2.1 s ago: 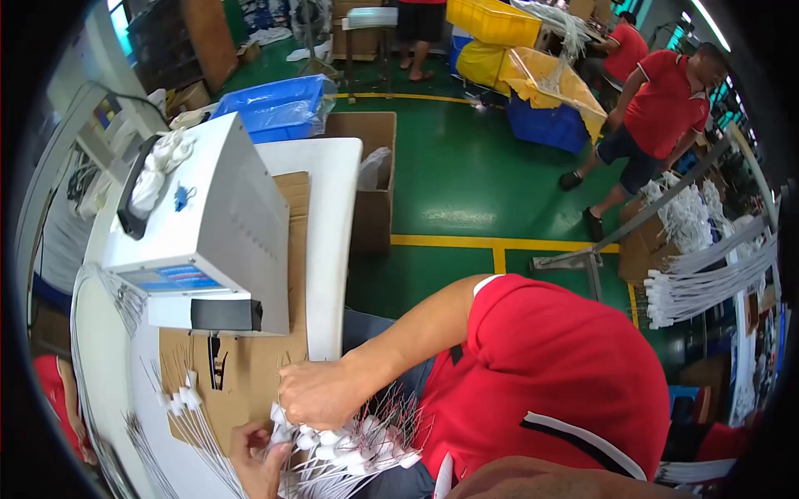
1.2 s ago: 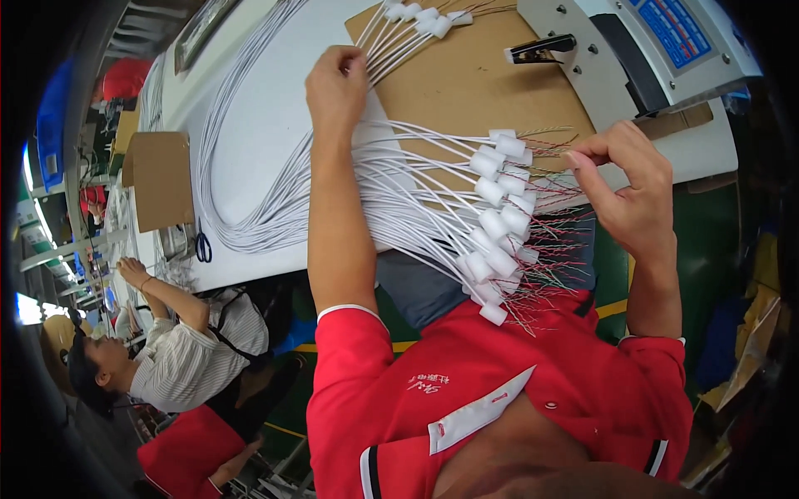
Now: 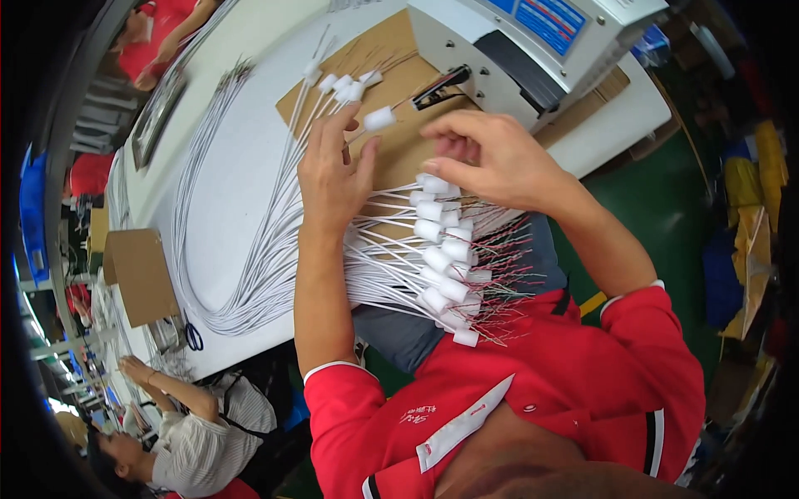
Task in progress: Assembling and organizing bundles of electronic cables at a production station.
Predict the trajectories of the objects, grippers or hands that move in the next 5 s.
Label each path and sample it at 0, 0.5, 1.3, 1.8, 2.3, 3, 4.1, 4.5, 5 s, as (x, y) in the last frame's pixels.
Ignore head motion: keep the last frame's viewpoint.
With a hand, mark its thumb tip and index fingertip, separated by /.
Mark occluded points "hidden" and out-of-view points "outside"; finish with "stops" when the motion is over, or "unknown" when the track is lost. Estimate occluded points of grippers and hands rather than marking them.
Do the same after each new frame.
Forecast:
white cable with cylindrical plug: (378, 119) (380, 126) (379, 140) (365, 144) (370, 149) (376, 145) (348, 154) stops
left hand: (372, 141)/(356, 110) (380, 140)/(368, 117) (384, 141)/(376, 119) (381, 141)/(377, 131) (386, 140)/(375, 135) (396, 139)/(387, 138) (374, 136)/(372, 134) (375, 132)/(373, 127) (378, 129)/(376, 124)
right hand: (434, 166)/(432, 134) (428, 106)/(417, 90) (421, 108)/(410, 102) (414, 119)/(408, 119) (395, 137)/(385, 121) (399, 108)/(397, 99) (428, 115)/(427, 100) (452, 85)/(451, 74) (453, 83)/(455, 76)

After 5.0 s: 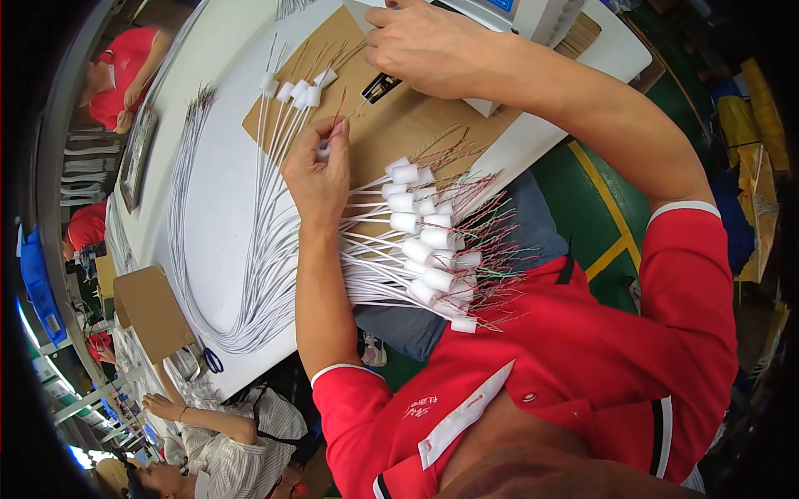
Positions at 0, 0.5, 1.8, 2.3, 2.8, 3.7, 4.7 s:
left hand: (340, 128)/(338, 123) (341, 127)/(339, 123) (320, 119)/(327, 116) (336, 119)/(334, 120) (348, 127)/(347, 120) (350, 122)/(348, 117) (360, 132)/(349, 119)
right hand: (403, 65)/(405, 57) (401, 71)/(396, 58) (396, 80)/(386, 48) (407, 64)/(405, 55) (400, 61)/(399, 52) (396, 79)/(388, 52) (393, 72)/(376, 40)

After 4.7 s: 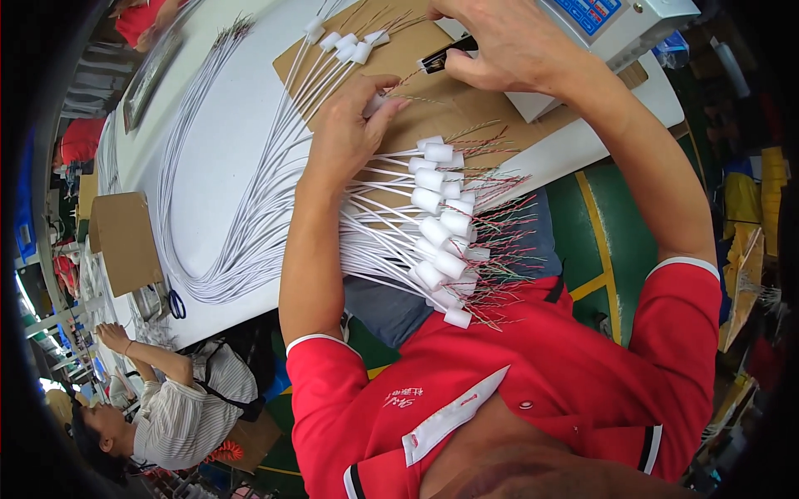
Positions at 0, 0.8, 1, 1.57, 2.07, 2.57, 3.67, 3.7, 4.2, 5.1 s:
white cable with cylindrical plug: (375, 105) (344, 104) (363, 120) (428, 186) (427, 179) stops
white cable with cylindrical plug: (361, 52) (361, 52) (361, 52) (361, 52) (362, 59) (370, 90) (368, 93) (368, 94) (375, 94) (344, 116)
left hand: (400, 98)/(392, 83) (356, 118)/(356, 90) (381, 137)/(380, 109) (323, 102)/(316, 98) (351, 92)/(327, 61) (384, 100)/(366, 60) (377, 98)/(362, 62) (376, 100)/(363, 65) (378, 99)/(374, 69) (370, 98)/(364, 88)
right hand: (458, 49)/(450, 15) (448, 65)/(440, 42) (416, 124)/(408, 92) (452, 168)/(454, 160) (436, 123)/(435, 105) (421, 80)/(414, 52) (435, 47)/(432, 10) (435, 46)/(431, 11) (439, 105)/(409, 78) (427, 81)/(410, 66)

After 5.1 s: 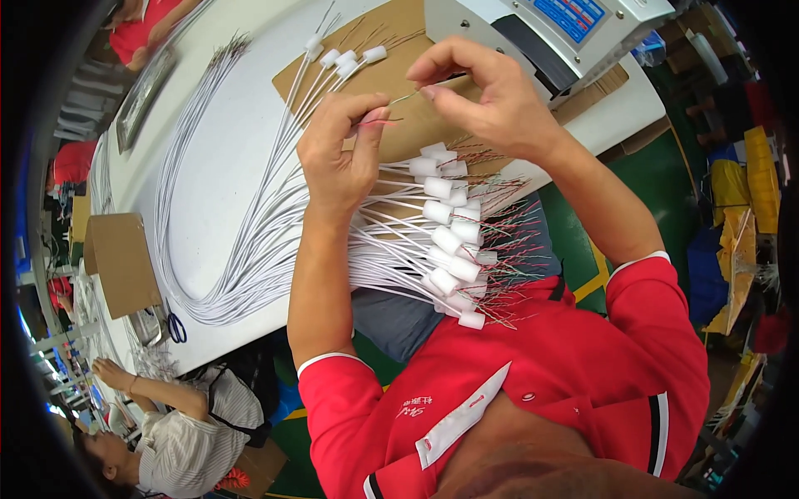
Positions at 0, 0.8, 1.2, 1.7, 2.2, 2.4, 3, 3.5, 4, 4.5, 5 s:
white cable with cylindrical plug: (356, 128) (360, 124) (363, 121) (363, 120) (363, 117) (362, 116) (368, 118) (366, 115) (352, 121) (354, 121) (371, 127)
left hand: (384, 109)/(379, 99) (389, 106)/(385, 104) (392, 104)/(387, 101) (392, 102)/(387, 99) (390, 101)/(385, 100) (389, 101)/(384, 99) (396, 100)/(391, 97) (384, 88)/(394, 93) (383, 103)/(384, 99) (383, 95)/(386, 89) (394, 103)/(398, 94)
right hand: (439, 92)/(423, 78) (468, 60)/(469, 57) (468, 61)/(467, 57) (469, 62)/(467, 55) (456, 62)/(444, 26) (457, 65)/(444, 28) (455, 69)/(443, 30) (467, 79)/(458, 42) (469, 63)/(461, 41) (460, 60)/(459, 55) (456, 61)/(454, 56)

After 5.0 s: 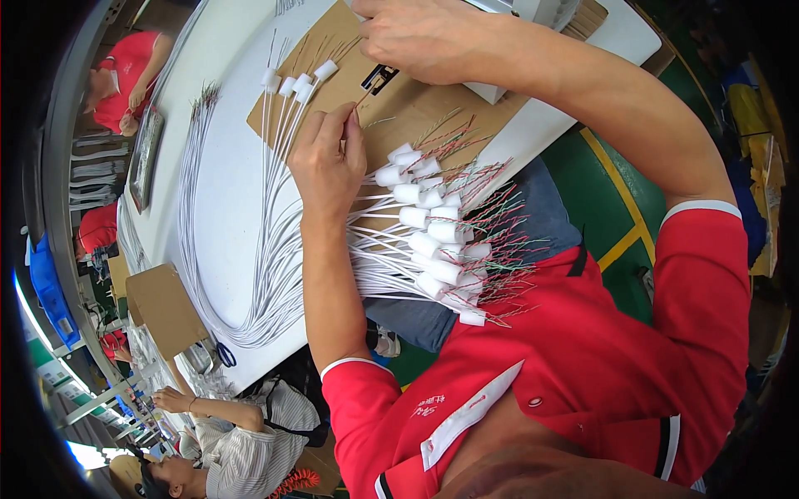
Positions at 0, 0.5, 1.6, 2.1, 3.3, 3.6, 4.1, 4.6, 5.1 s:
white cable with cylindrical plug: (340, 143) (343, 144) (342, 134) (320, 154) (399, 227) (387, 221) stops
white cable with cylindrical plug: (326, 70) (326, 70) (326, 70) (326, 70) (326, 70) (326, 70) (354, 107) (359, 130) (350, 129)
left hand: (352, 116)/(352, 106) (350, 115)/(348, 107) (349, 143)/(337, 124) (333, 172)/(325, 141) (262, 148)/(258, 144) (292, 143)/(288, 141) (350, 133)/(304, 102) (369, 136)/(305, 100) (364, 132)/(297, 98)
right hand: (393, 55)/(394, 49) (387, 58)/(379, 28) (412, 53)/(400, 33) (360, 87)/(354, 74) (445, 240)/(439, 234) (428, 217)/(410, 188) (349, 126)/(340, 98) (368, 128)/(354, 95) (380, 95)/(373, 43)

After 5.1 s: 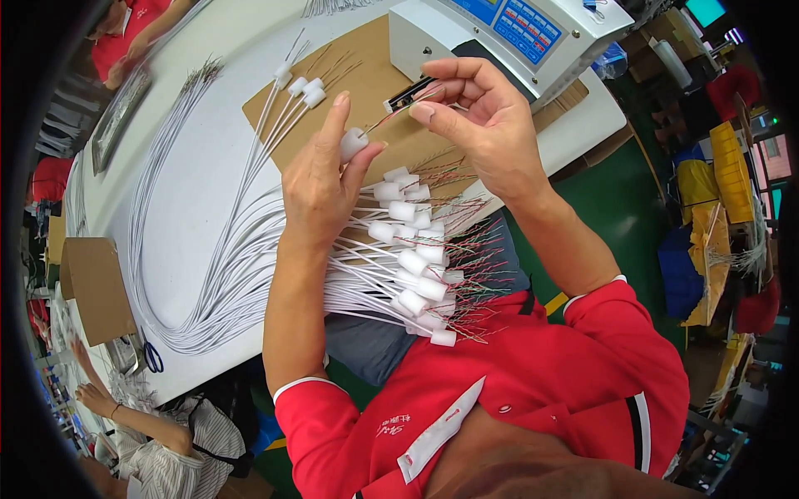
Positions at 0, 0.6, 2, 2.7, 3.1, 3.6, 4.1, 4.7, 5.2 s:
white cable with cylindrical plug: (352, 143) (350, 139) (349, 134) (348, 140) (359, 147) (334, 155) (319, 163) (313, 159) (311, 158)
right hand: (420, 113)/(423, 70) (425, 118)/(432, 67) (378, 113)/(374, 107) (373, 113)/(362, 109) (390, 147)/(375, 143) (399, 137)/(390, 127) (396, 127)/(385, 122) (424, 89)/(428, 84) (421, 85)/(425, 80)

